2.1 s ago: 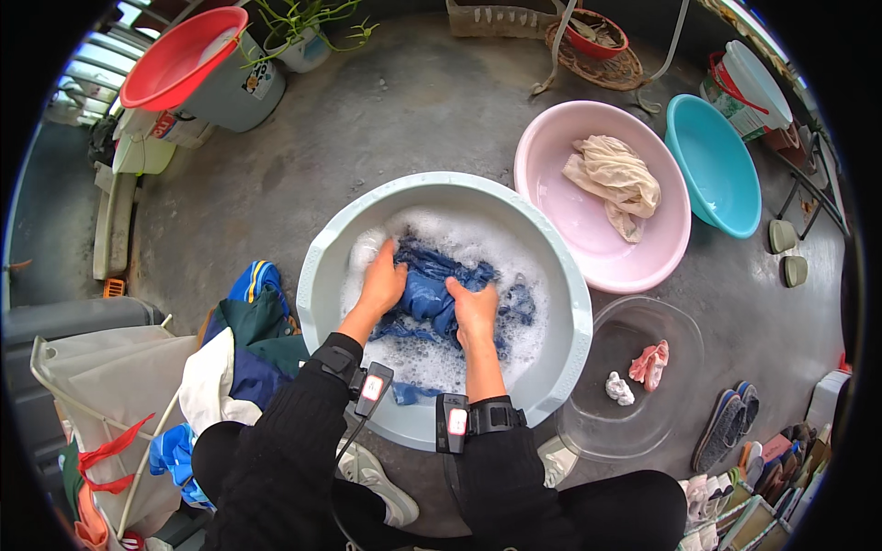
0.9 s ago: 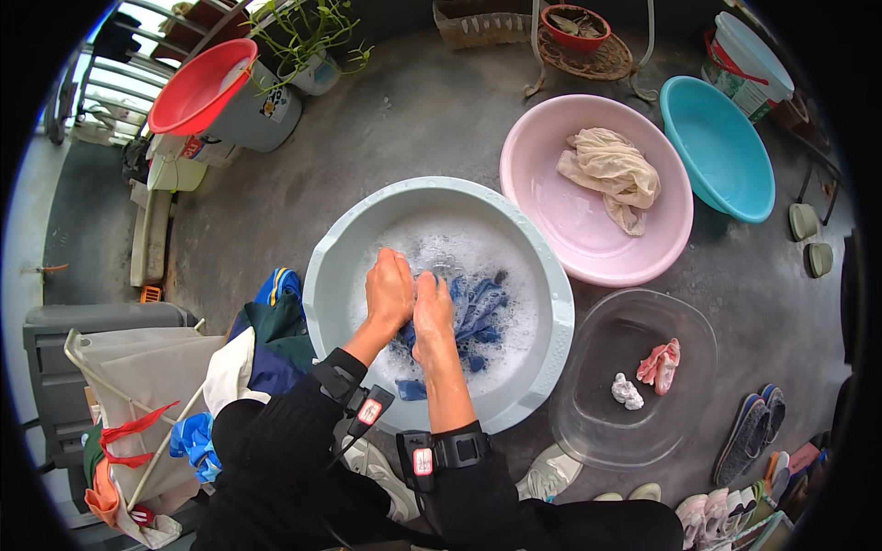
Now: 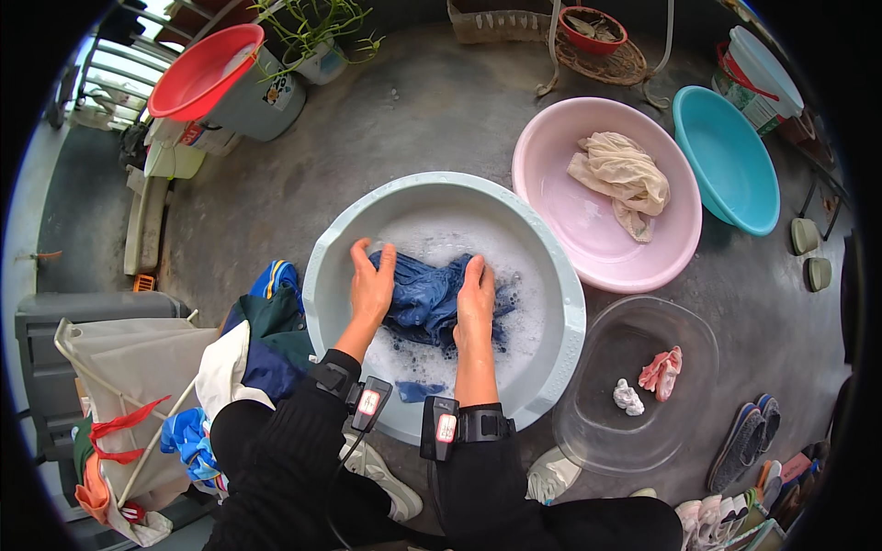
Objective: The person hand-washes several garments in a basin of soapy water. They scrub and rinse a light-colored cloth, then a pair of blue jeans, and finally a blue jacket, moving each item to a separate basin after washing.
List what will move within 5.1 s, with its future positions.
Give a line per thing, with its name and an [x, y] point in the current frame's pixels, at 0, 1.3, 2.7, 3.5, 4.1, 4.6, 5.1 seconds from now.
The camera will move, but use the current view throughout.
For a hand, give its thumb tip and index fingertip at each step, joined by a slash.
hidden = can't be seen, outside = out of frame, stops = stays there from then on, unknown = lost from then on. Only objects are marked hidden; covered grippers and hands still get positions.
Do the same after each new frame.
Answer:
dark blue denim garment: [425, 296] [421, 310] [431, 310] [402, 285] [438, 301] [463, 315] [424, 286]
left hand: [388, 251]/[367, 245] [449, 275]/[439, 280] [422, 283]/[400, 273] [341, 230]/[345, 237] [455, 284]/[444, 294] [442, 272]/[434, 288] [402, 239]/[386, 245]
right hand: [476, 257]/[479, 266] [444, 269]/[429, 279] [449, 282]/[468, 276] [457, 295]/[473, 297] [473, 267]/[442, 273] [449, 272]/[425, 279] [466, 255]/[459, 260]

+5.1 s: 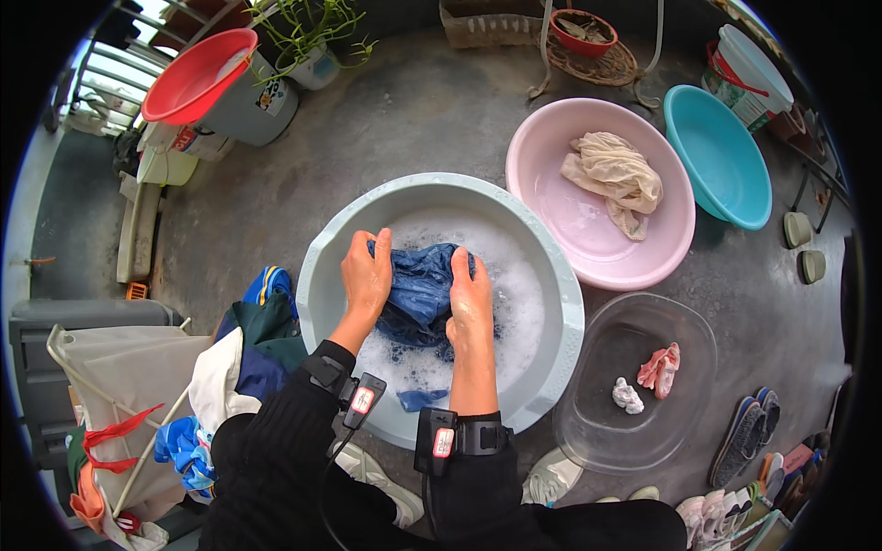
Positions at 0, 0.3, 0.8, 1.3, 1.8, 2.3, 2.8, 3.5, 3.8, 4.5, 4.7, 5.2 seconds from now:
dark blue denim garment: [419, 289] [423, 317] [423, 291] [406, 313] [434, 318] [424, 330] [418, 316] [427, 306] [459, 325] [434, 331] [405, 324] [423, 323]
left hand: [396, 242]/[380, 248] [420, 294]/[398, 270] [390, 260]/[375, 253] [454, 293]/[438, 295] [431, 283]/[423, 294] [424, 280]/[415, 290] [414, 286]/[396, 264] [437, 290]/[431, 266] [445, 282]/[433, 293] [440, 282]/[427, 296] [446, 291]/[439, 298] [410, 291]/[398, 277]
right hand: [460, 257]/[454, 262] [443, 292]/[456, 291] [481, 259]/[475, 262] [455, 271]/[421, 281] [432, 278]/[411, 286] [427, 281]/[413, 290] [433, 283]/[458, 277] [446, 266]/[467, 273] [447, 274]/[415, 284] [434, 275]/[418, 278] [438, 275]/[421, 283] [440, 291]/[462, 280]

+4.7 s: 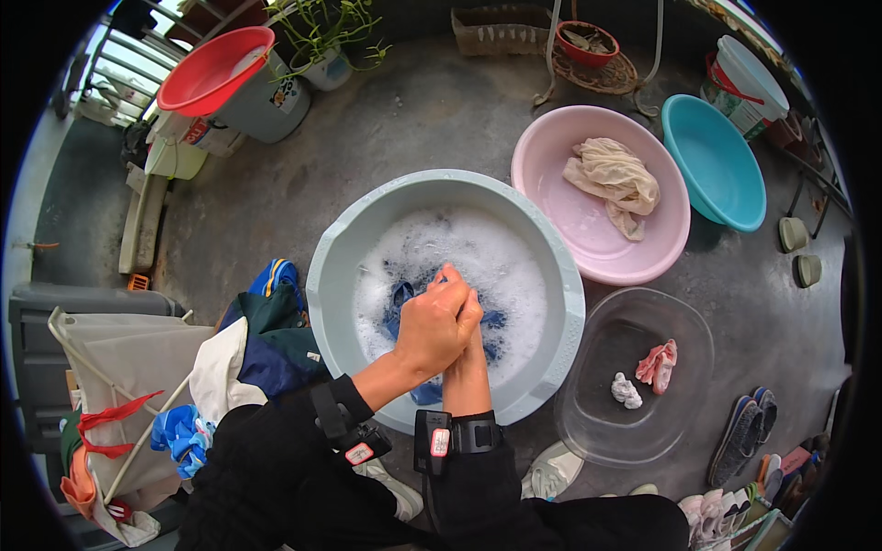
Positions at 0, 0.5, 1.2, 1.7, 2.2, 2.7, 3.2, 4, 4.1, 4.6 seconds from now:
dark blue denim garment: [413, 311] [427, 317] [453, 323] [440, 304] [435, 280] [429, 275] [425, 282] [429, 284] [429, 283] [433, 304]
left hand: [454, 279]/[447, 287] [416, 286]/[404, 272] [439, 259]/[425, 277] [452, 264]/[442, 274] [402, 241]/[397, 249] [381, 238]/[388, 229] [414, 249]/[435, 241] [374, 227]/[390, 230] [379, 227]/[392, 228] [444, 272]/[431, 277]
right hand: [446, 266]/[430, 272] [446, 286]/[467, 277] [451, 268]/[433, 280] [455, 265]/[435, 278] [529, 248]/[494, 244] [505, 260]/[500, 244] [415, 268]/[438, 248] [509, 257]/[473, 250] [520, 256]/[476, 252] [432, 257]/[415, 276]

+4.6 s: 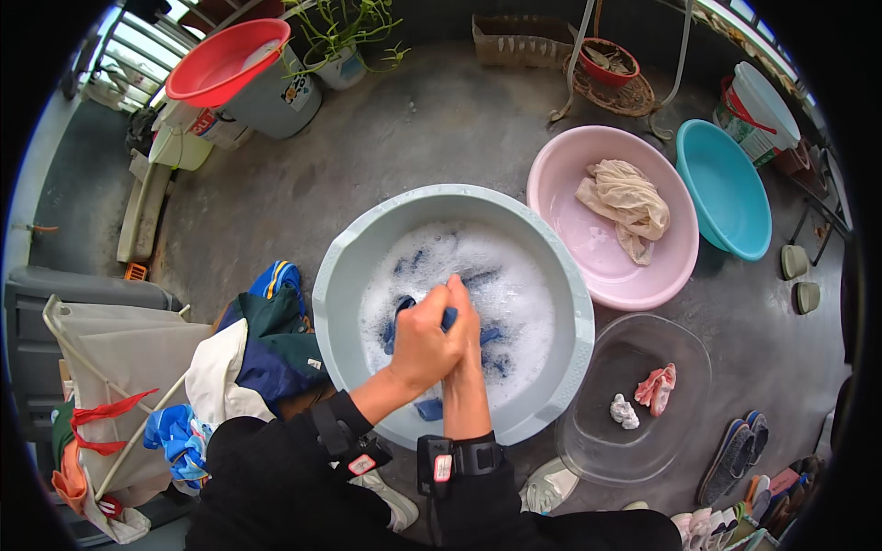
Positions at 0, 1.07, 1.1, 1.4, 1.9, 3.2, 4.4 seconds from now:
dark blue denim garment: [444, 322] [359, 333] [358, 333] [371, 383] [410, 432] [453, 371] [451, 425]
left hand: [459, 292]/[446, 297] [354, 301]/[388, 323] [357, 311]/[390, 331] [345, 367]/[373, 375] [291, 420]/[353, 413] [374, 433]/[364, 410] [362, 493]/[407, 476]
right hand: [444, 273]/[426, 292] [222, 341]/[237, 294] [220, 353]/[226, 303] [414, 432]/[365, 400] [502, 371]/[461, 359] [522, 303]/[511, 312] [434, 344]/[452, 358]

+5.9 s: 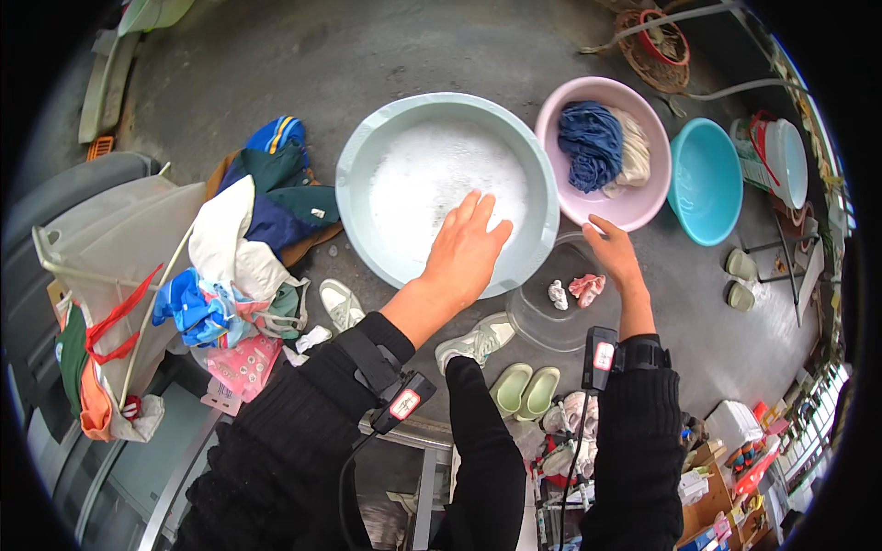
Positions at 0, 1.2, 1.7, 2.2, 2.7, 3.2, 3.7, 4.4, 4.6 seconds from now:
bright blue garment with yellow trim: [193, 309] [215, 334] [305, 316] [308, 300] [417, 236] [461, 200] [432, 210] [454, 199] [452, 193]
pink and light blue patterned garment: [241, 317] [241, 317] [248, 318] [337, 387] [475, 324] [426, 242] [418, 223] [408, 213] [404, 203]
left hand: [480, 245]/[504, 224] [250, 420]/[245, 373] [217, 334]/[214, 325] [299, 431]/[313, 399] [403, 305]/[405, 256] [407, 225]/[418, 212] [403, 206]/[420, 187] [443, 225]/[444, 187] [432, 202]/[428, 192]
right hand: [586, 222]/[590, 214] [243, 356]/[263, 315] [345, 347]/[365, 321] [388, 397]/[389, 362] [484, 284]/[463, 251] [478, 264]/[467, 222] [471, 231]/[471, 217] [448, 225]/[461, 206] [443, 216]/[452, 207]

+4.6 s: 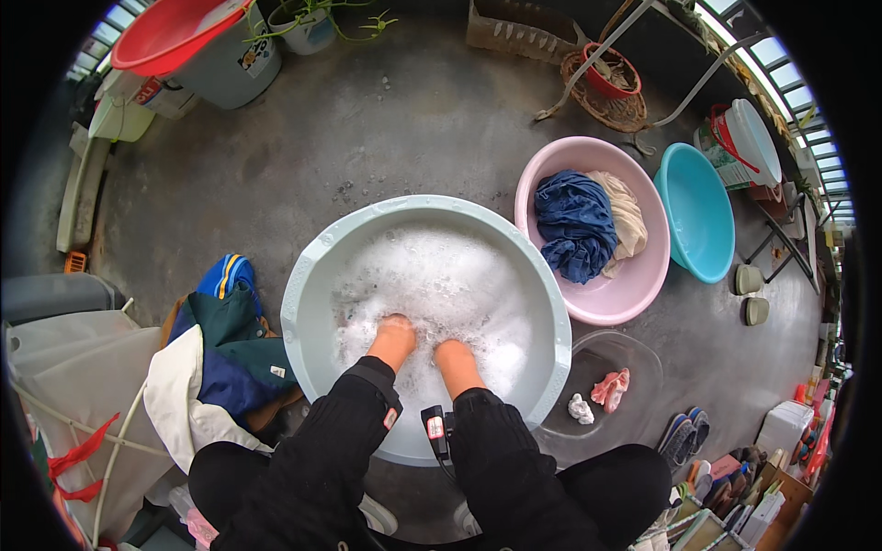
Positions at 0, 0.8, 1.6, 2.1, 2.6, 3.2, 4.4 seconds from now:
bright blue garment with yellow trim: [431, 325] [416, 296] [412, 338] [424, 341] [395, 307] [402, 336] [393, 341]
pink and light blue patterned garment: [378, 348] [349, 300] [430, 397] stops
left hand: [411, 340]/[405, 329] [385, 350]/[390, 345] [401, 346]/[389, 311] [377, 312]/[367, 320] [350, 270]/[347, 224] [347, 365]/[361, 309] [264, 253]/[261, 241]
right hand: [427, 354]/[435, 341] [424, 357]/[421, 351] [461, 329]/[449, 313] [494, 322]/[491, 311] [444, 358]/[462, 328] [447, 355]/[464, 332] [488, 377]/[515, 365]

